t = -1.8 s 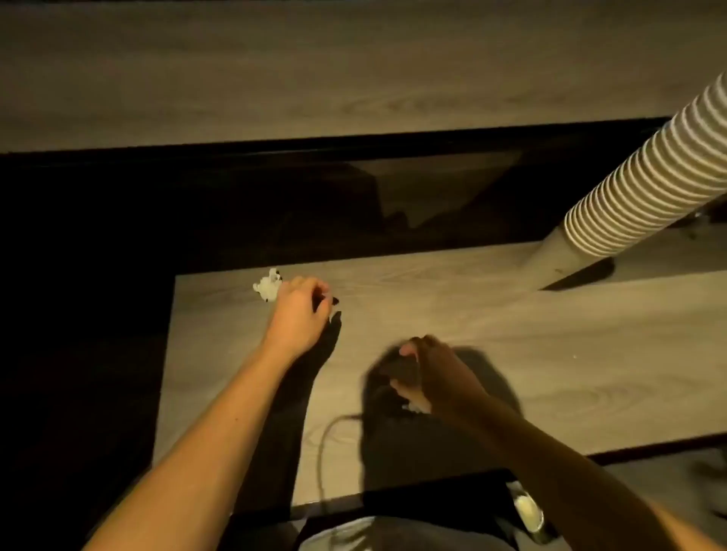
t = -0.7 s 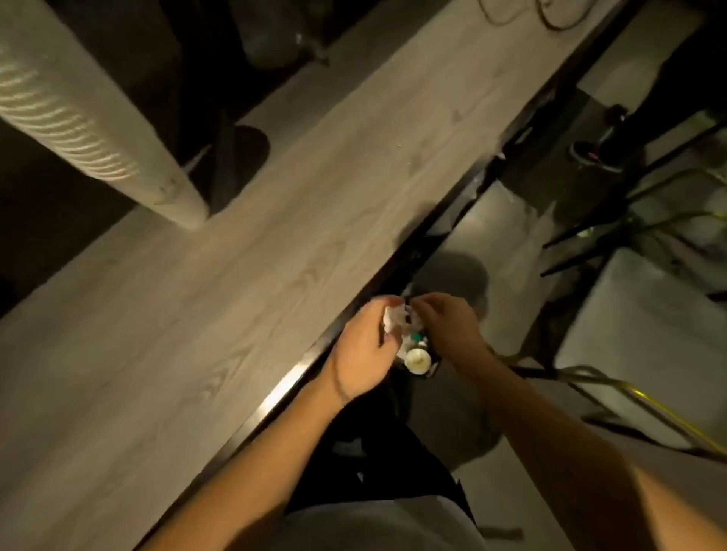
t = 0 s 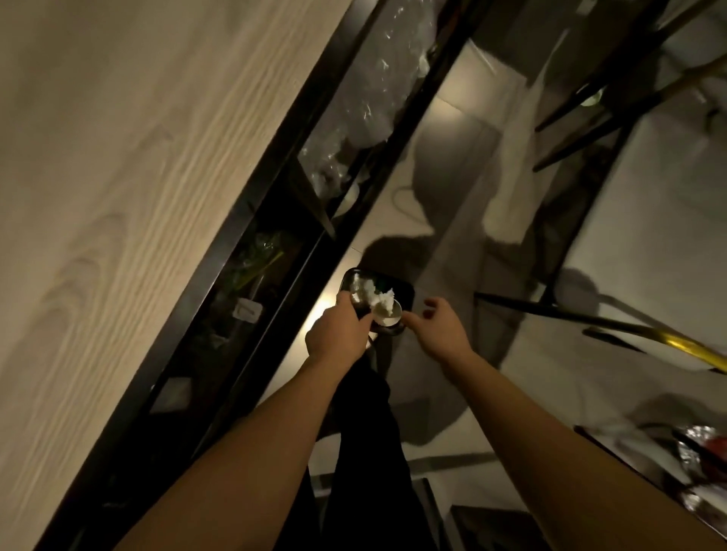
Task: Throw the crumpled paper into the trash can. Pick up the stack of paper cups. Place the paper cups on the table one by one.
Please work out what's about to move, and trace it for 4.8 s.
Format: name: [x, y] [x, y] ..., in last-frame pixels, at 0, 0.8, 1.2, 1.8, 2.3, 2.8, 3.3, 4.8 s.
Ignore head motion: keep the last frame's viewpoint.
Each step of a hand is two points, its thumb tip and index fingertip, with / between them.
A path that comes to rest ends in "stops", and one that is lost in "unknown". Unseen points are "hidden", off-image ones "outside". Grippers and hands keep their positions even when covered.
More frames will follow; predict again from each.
left hand: [369, 310]/[349, 294] outside unknown
right hand: [401, 310]/[424, 299] outside unknown

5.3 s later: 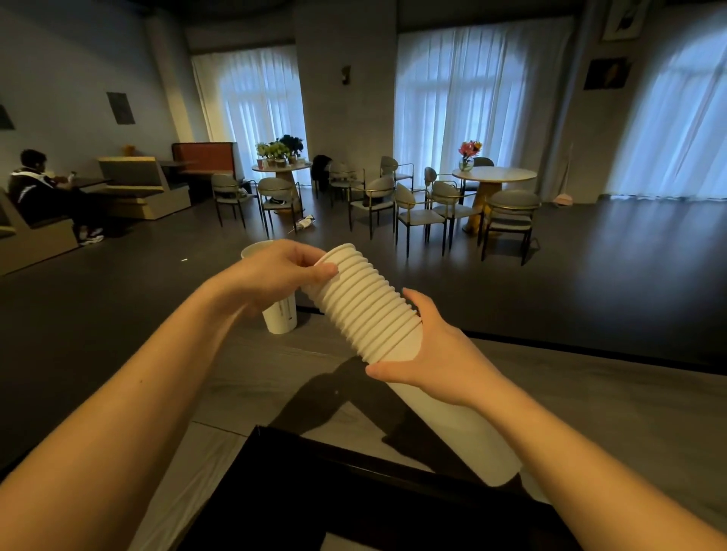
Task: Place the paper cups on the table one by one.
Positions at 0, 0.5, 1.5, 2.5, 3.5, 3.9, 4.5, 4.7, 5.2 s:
stack of white paper cups: [409, 361] [451, 383] [454, 369] [493, 364] [609, 422] [580, 402] [578, 394] [613, 415] [715, 457]
white paper cup: hidden hidden hidden hidden [480, 259] [445, 316] [448, 303] stops
left hand: [338, 267]/[345, 272] [329, 270]/[318, 265] [379, 267]/[398, 274] [383, 277]/[385, 260] [448, 226]/[436, 228] [449, 296]/[445, 283] [503, 262]/[502, 262] [542, 302]/[553, 325] [536, 242]/[524, 246]
right hand: [369, 372]/[398, 288] [407, 385]/[434, 301] [410, 370]/[440, 291] [450, 362]/[477, 290] [546, 412]/[571, 313] [527, 394]/[551, 315] [526, 384]/[549, 304] [548, 404]/[576, 308] [637, 433]/[663, 332]

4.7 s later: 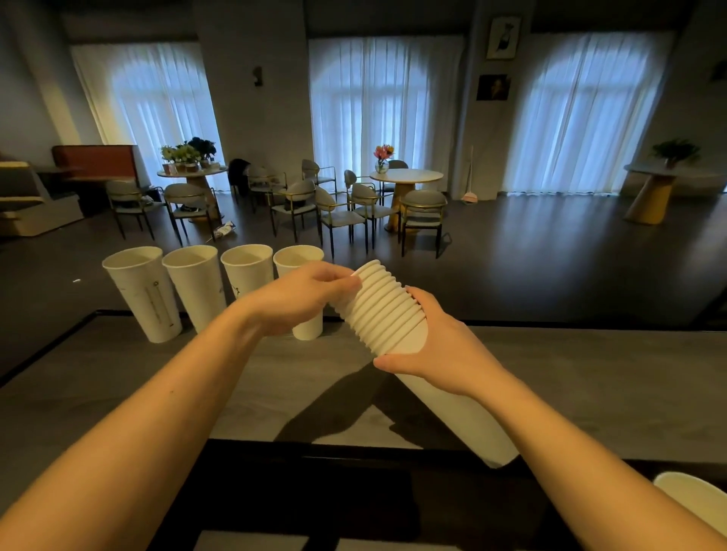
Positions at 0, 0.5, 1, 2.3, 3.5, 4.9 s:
stack of white paper cups: [425, 364] [491, 382] [463, 358] [547, 377] [567, 369] [654, 368]
white paper cup: hidden [370, 258] [358, 297] [352, 291] stops
white paper cup with green lettering: hidden hidden hidden hidden [482, 263] [468, 288]
left hand: [362, 278]/[375, 297] [356, 229]/[350, 234] [375, 277]/[371, 265] [437, 283]/[427, 279] [481, 239]/[476, 239] [602, 292]/[604, 294]
right hand: [375, 362]/[403, 283] [438, 374]/[465, 295] [417, 354]/[441, 288] [493, 366]/[517, 289] [517, 357]/[534, 288] [590, 356]/[610, 279]

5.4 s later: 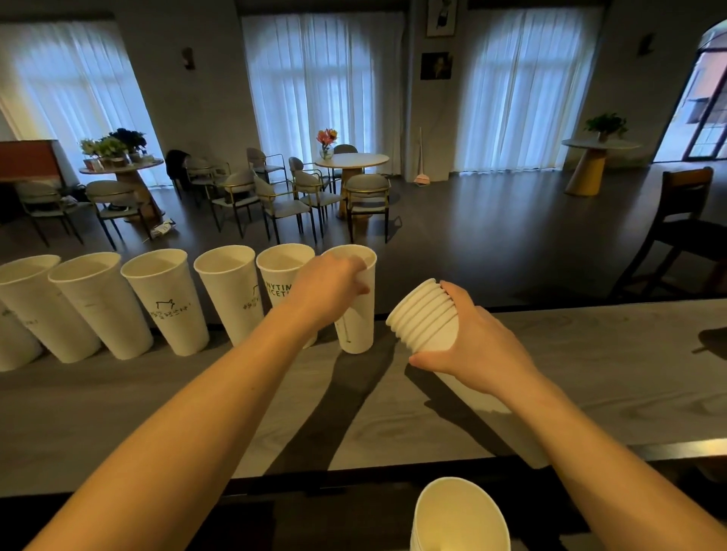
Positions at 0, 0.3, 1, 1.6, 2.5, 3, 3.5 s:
stack of white paper cups: [460, 369] [464, 365] [478, 367] [526, 380] [556, 376] [604, 398] [584, 392]
white paper cup: [353, 304] [359, 295] [359, 279] stops
white paper cup: hidden hidden hidden [430, 300] [424, 268] stops
white paper cup: hidden hidden hidden hidden [513, 297] [503, 284] [482, 297]
left hand: [367, 281]/[362, 274] [371, 274]/[369, 256] [436, 296]/[440, 303] [443, 281]/[434, 261] [522, 302]/[522, 298] [508, 260]/[499, 247] [505, 265]/[502, 235]
right hand: [406, 362]/[438, 281] [408, 353]/[442, 277] [415, 358]/[448, 275] [465, 359]/[502, 287] [494, 363]/[528, 287] [538, 368]/[580, 300] [515, 361]/[555, 290]

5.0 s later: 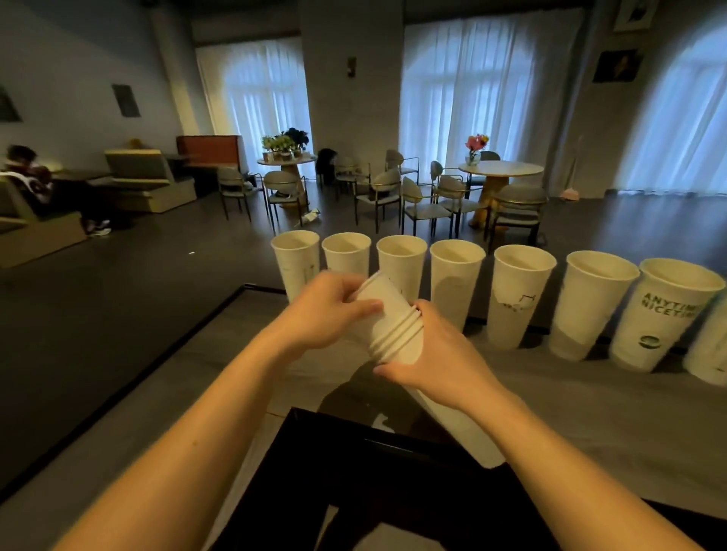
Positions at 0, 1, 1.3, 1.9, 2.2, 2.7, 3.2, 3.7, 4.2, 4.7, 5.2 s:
stack of white paper cups: [434, 384] [406, 382] [410, 383] [455, 392] [455, 388] [472, 384] hidden hidden hidden hidden hidden
white paper cup: [381, 301] [274, 301] stops
white paper cup: hidden hidden hidden [340, 317] [340, 314] [330, 300] stops
white paper cup: hidden hidden hidden hidden hidden hidden [513, 382] [450, 323] [447, 315] stops
left hand: [384, 302]/[391, 298] [341, 275]/[348, 270] [375, 327]/[384, 338] [350, 296]/[350, 285] [351, 295]/[352, 270] [435, 334]/[445, 343] [414, 291]/[419, 277] [401, 297]/[409, 282] [439, 285]/[440, 255] outside outside
right hand: [372, 372]/[400, 306] [341, 365]/[380, 299] [339, 368]/[373, 310] [387, 369]/[424, 310] [387, 363]/[425, 304] [391, 367]/[435, 293] [454, 339]/[507, 285] [427, 311]/[480, 268] [454, 327]/[511, 277] outside outside

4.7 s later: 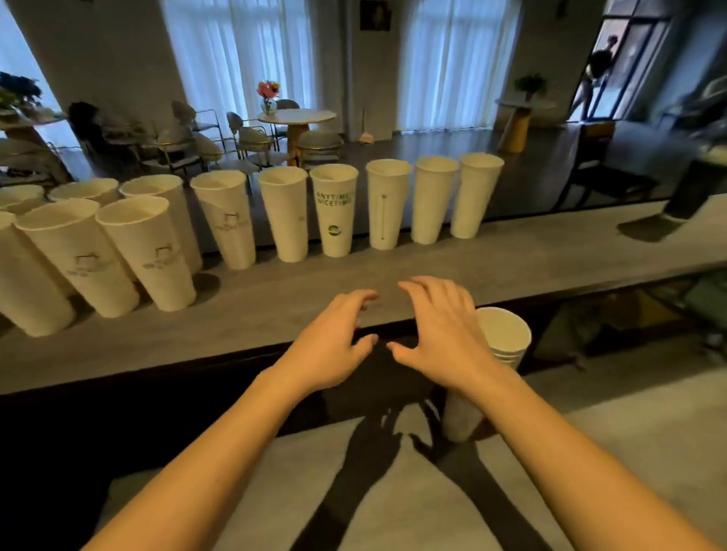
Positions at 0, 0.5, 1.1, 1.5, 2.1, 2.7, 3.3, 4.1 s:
stack of white paper cups: [486, 364] [513, 365] [505, 339] [405, 298] [391, 297] [401, 287] [453, 291] [453, 282]
white paper cup: hidden hidden hidden [312, 195] [242, 250] [234, 227] stops
white paper cup: hidden hidden hidden hidden hidden hidden [317, 177] [293, 212]
left hand: [374, 332]/[375, 288] [507, 363]/[496, 350] [458, 247]/[457, 249] [323, 204]/[325, 216] [249, 225]/[243, 219] [335, 197]/[355, 213] [306, 156]/[296, 163] [386, 193]/[394, 211]
right hand: [379, 338]/[394, 275] [496, 394]/[526, 324] [433, 318]/[446, 242] [326, 283]/[335, 202] [331, 264]/[346, 207] [336, 261]/[349, 201] [385, 265]/[396, 212] [383, 256]/[393, 201]

